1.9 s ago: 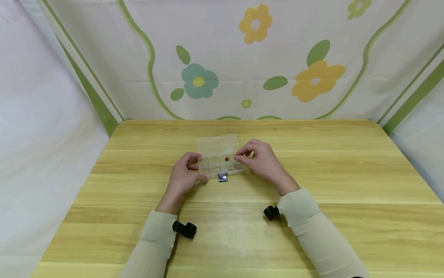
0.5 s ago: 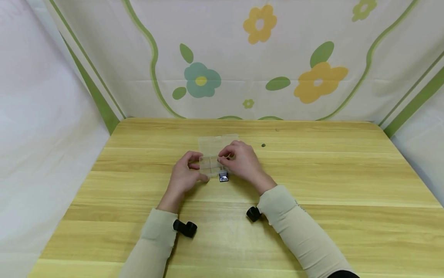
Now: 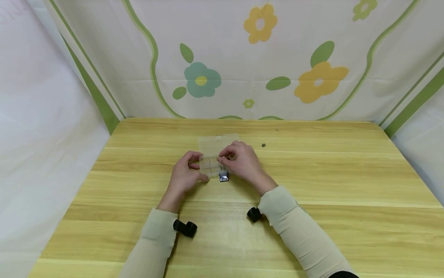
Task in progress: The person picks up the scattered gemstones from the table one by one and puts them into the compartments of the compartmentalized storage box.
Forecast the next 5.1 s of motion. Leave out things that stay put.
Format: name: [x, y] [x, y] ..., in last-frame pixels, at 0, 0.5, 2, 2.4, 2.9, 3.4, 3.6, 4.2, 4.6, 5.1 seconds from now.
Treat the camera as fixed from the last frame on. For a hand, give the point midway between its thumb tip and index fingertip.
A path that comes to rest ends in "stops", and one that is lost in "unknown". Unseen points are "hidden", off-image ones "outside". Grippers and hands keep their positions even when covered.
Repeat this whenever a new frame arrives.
right hand: [219, 159] [225, 158] [263, 147] [264, 147] stops

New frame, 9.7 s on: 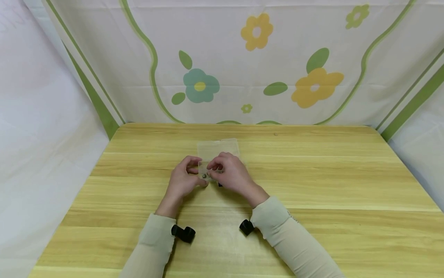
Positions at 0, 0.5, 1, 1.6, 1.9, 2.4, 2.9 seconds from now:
right hand: [207, 173] [209, 171] [214, 167] [229, 158] [237, 154] [253, 148] unknown

